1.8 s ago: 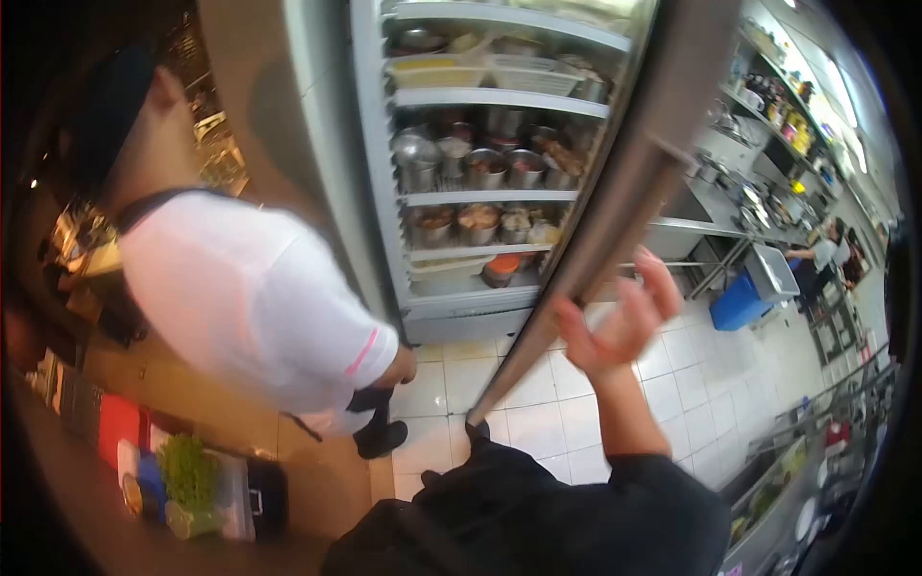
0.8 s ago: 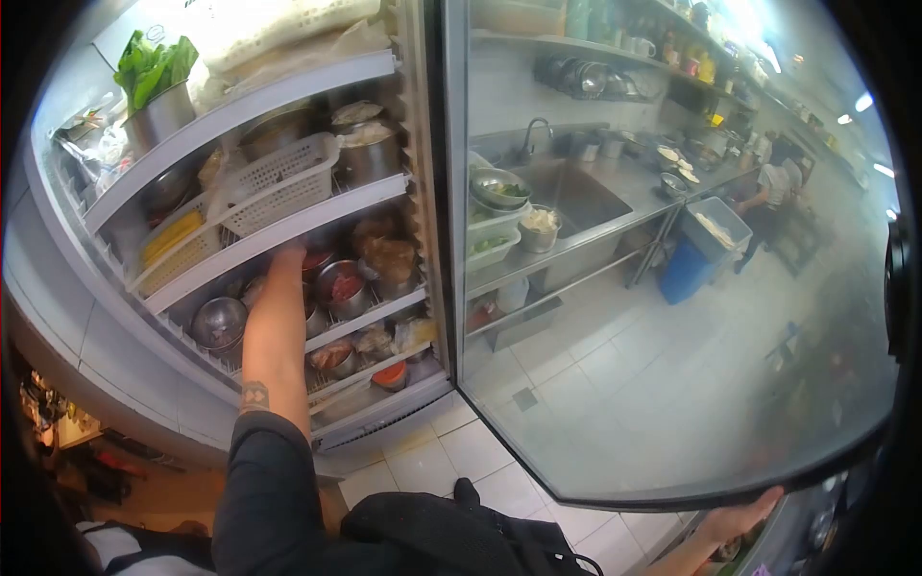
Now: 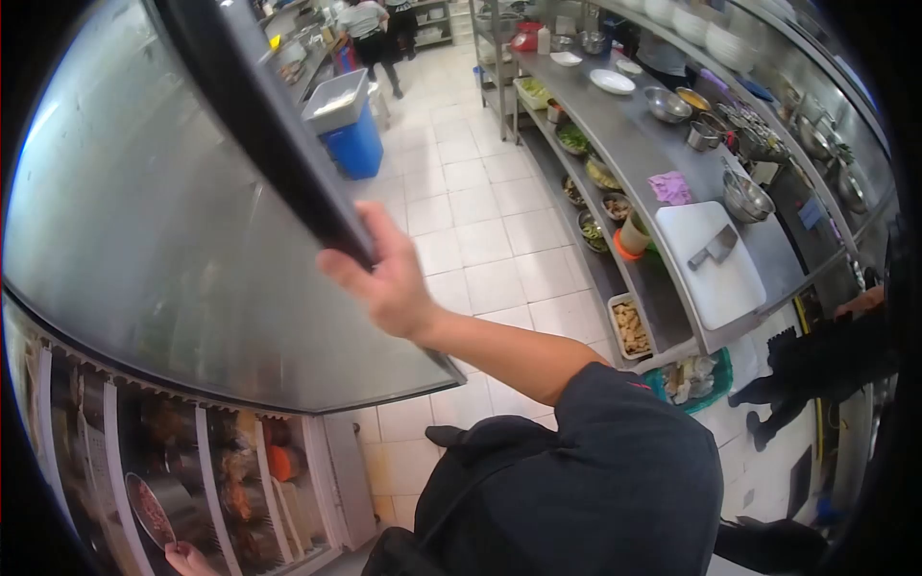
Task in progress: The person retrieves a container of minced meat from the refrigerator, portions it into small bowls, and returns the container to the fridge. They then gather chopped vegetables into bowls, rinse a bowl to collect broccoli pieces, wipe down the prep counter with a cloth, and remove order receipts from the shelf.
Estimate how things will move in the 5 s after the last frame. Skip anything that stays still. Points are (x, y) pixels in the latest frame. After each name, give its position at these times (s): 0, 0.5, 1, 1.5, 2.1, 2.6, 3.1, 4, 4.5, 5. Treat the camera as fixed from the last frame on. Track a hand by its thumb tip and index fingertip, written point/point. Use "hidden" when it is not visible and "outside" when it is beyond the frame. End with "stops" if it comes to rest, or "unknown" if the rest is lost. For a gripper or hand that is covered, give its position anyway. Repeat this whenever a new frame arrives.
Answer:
glass refrigerator door: (194, 245) (241, 313) outside stops
large steel pot of minced meat: (163, 508) (448, 460) (574, 273) (537, 201) (544, 94) (535, 57) (544, 56) (567, 74) stops
handful of minced meat: hidden hidden hidden hidden hidden (538, 50) (561, 26) (559, 33) (563, 49) (563, 49)
left hand: (173, 537)/(172, 532) (447, 491)/(444, 488) (560, 280)/(557, 283) (520, 202)/(516, 201) (526, 89)/(522, 86) (520, 51)/(517, 50) (527, 44)/(523, 42) (553, 53)/(549, 53) (560, 41)/(560, 41) (564, 36)/(565, 36)
right hand: (320, 255)/(335, 217) (470, 385)/(459, 361) (575, 279)/(568, 263) (533, 196)/(524, 190) (529, 89)/(531, 93) (535, 43)/(534, 44) (563, 24)/(561, 25) (552, 57)/(561, 57) (559, 64)/(567, 63) (563, 69)/(565, 69)

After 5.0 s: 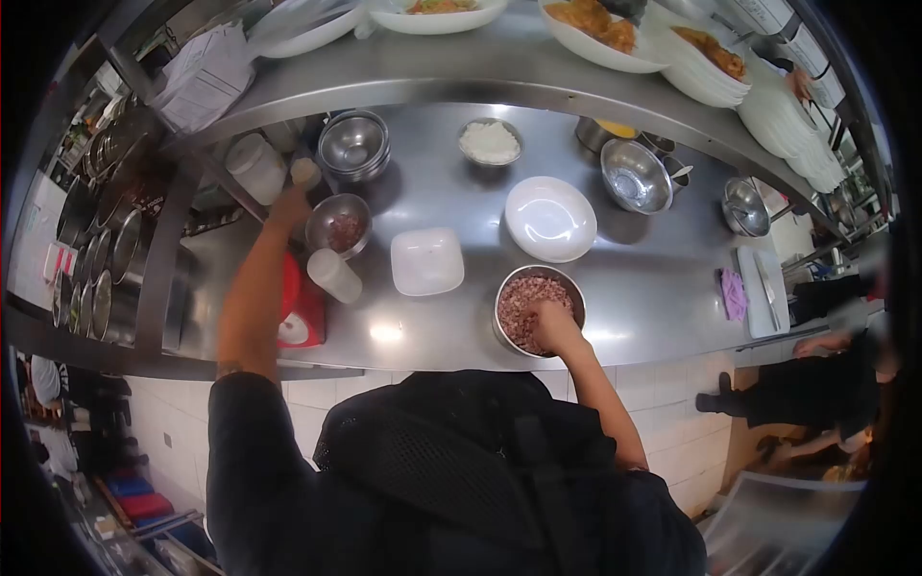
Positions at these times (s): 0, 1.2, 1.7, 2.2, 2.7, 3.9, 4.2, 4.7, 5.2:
large steel pot of minced meat: (539, 310) (539, 310) (539, 310) (539, 310) (532, 307) (732, 430) (750, 472) (769, 487) (776, 502)
small steel bowl for minced meat: (339, 226) (484, 208) (481, 188) (543, 259) (465, 189) hidden hidden hidden hidden
handful of minced meat: (343, 232) (478, 212) (474, 185) (539, 269) (466, 197) hidden hidden hidden hidden
left hand: (308, 202)/(302, 197) (461, 217)/(458, 221) (466, 206)/(463, 210) (511, 269)/(504, 274) (461, 203)/(458, 211) (760, 414)/(754, 408) (776, 454)/(772, 451) (790, 477)/(787, 478) (795, 488)/(794, 487)
right hand: (536, 323)/(526, 315) (531, 206)/(517, 205) (578, 275)/(572, 271) (577, 270)/(573, 258) (597, 308)/(597, 300) (752, 454)/(751, 459) (767, 490)/(768, 492) (778, 507)/(779, 510) (789, 515)/(786, 518)

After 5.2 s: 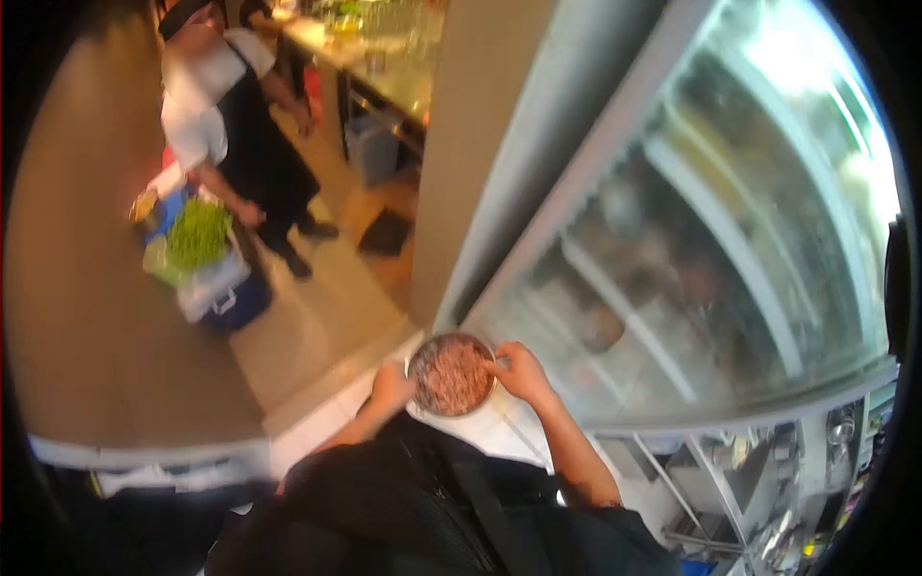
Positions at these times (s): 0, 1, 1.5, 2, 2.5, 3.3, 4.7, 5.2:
glass refrigerator door: (691, 245) (776, 265) (763, 336) (767, 483) outside outside (749, 433) (662, 314)
large steel pot of minced meat: (451, 374) (390, 314) (396, 333) (493, 365) (716, 325) (721, 297) hidden hidden
smaller steel container of meat: hidden hidden hidden hidden hidden hidden (583, 385) (444, 553)
left hand: (412, 377)/(408, 377) (347, 302)/(345, 305) (366, 331)/(358, 334) (478, 337)/(471, 340) (705, 301)/(704, 302) (734, 273)/(724, 265) (565, 369)/(564, 357) (459, 559)/(477, 555)
right hand: (491, 363)/(500, 359) (524, 231)/(533, 231) (545, 289)/(553, 290) (502, 505)/(496, 511) outside outside outside (453, 560)/(461, 557)

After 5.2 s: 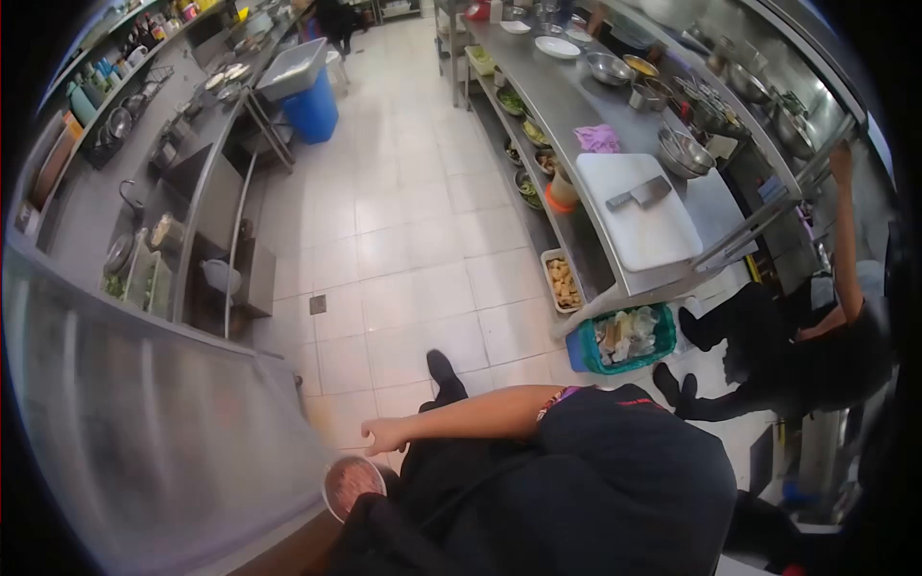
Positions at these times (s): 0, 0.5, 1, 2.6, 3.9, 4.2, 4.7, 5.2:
smaller steel container of meat: (354, 487) (447, 253) (573, 238) hidden hidden hidden hidden hidden
small steel bowl for vegetables: hidden hidden hidden hidden (476, 108) (478, 108) (497, 109) (485, 110)
handful of shredded cabbage: hidden hidden hidden hidden hidden hidden (522, 107) (481, 111)
left hand: (348, 470)/(330, 465) (419, 263)/(417, 226) (331, 206)/(325, 207) (477, 77)/(476, 83) (467, 110)/(471, 109) (470, 110)/(473, 109) (488, 111)/(493, 111) (474, 110)/(481, 113)
right hand: (366, 452)/(367, 434) (471, 268)/(473, 267) (580, 244)/(577, 247) (514, 109)/(517, 112) (539, 120)/(551, 118) (537, 121)/(547, 122) (518, 109)/(524, 107) (487, 104)/(488, 102)

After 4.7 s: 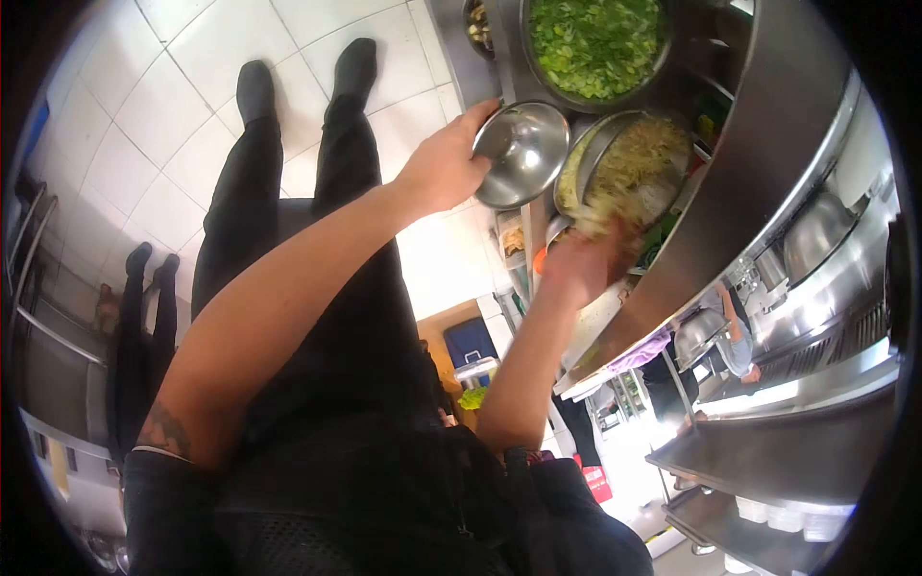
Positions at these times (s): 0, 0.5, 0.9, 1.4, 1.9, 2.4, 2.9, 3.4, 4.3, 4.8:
small steel bowl for vegetables: (520, 154) (468, 156) (460, 128) (434, 89) (458, 21) (450, 21) (436, 62) outside hidden hidden
handful of shredded cabbage: (605, 213) (450, 150) (443, 130) (412, 97) hidden hidden hidden hidden hidden hidden
left hand: (477, 155)/(493, 99) (419, 165)/(438, 112) (412, 145)/(424, 88) (388, 109)/(390, 55) (399, 49)/outside (395, 55)/outside (363, 94)/(379, 6) (369, 451)/(372, 389) unknown
right hand: (591, 207)/(612, 198) (486, 180)/(493, 144) (522, 147)/(525, 116) (595, 42)/(613, 20) (548, 54)/(556, 23) (609, 41)/(628, 28) (511, 109)/(515, 70) outside (871, 259)/(866, 250) unknown

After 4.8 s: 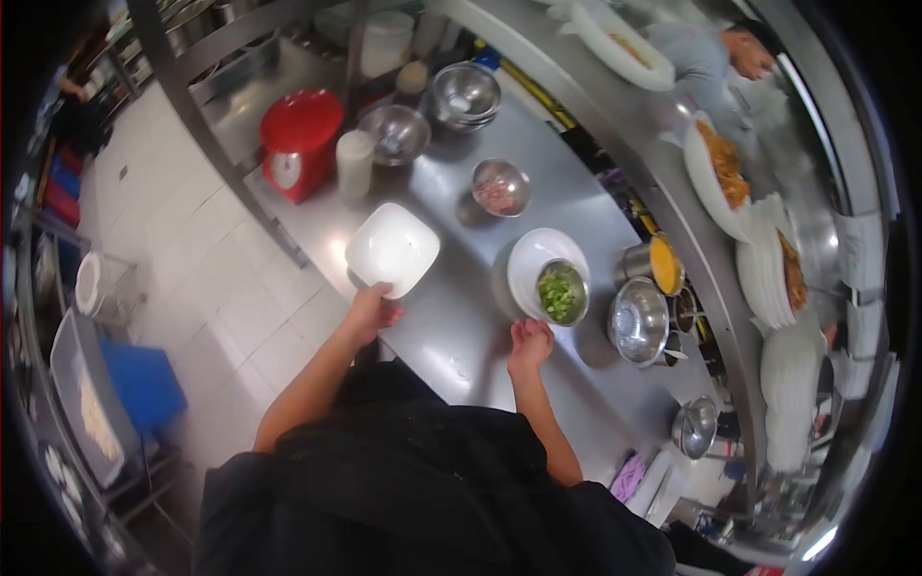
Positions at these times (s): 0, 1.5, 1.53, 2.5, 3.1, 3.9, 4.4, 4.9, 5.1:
white square dish: (392, 249) (68, 423) (65, 426) hidden hidden hidden hidden hidden hidden
empty steel bowl: (464, 94) (464, 94) (464, 94) (464, 94) (464, 94) (464, 94) (471, 91) (478, 206) (426, 310)
left hand: (386, 284)/(395, 296) (96, 429)/(102, 429) (92, 432)/(98, 432) (52, 354)/(57, 351) (201, 447)/(223, 475) (451, 106)/(456, 105) (457, 81)/(460, 81) (419, 191)/(431, 195) (407, 259)/(422, 265)
right hand: (530, 317)/(531, 315) (138, 318)/(130, 294) (130, 318)/(121, 291) (237, 525)/(247, 534) (223, 471)/(227, 458) (357, 512)/(350, 509) (373, 490)/(367, 487) (464, 401)/(467, 401) (451, 341)/(472, 344)

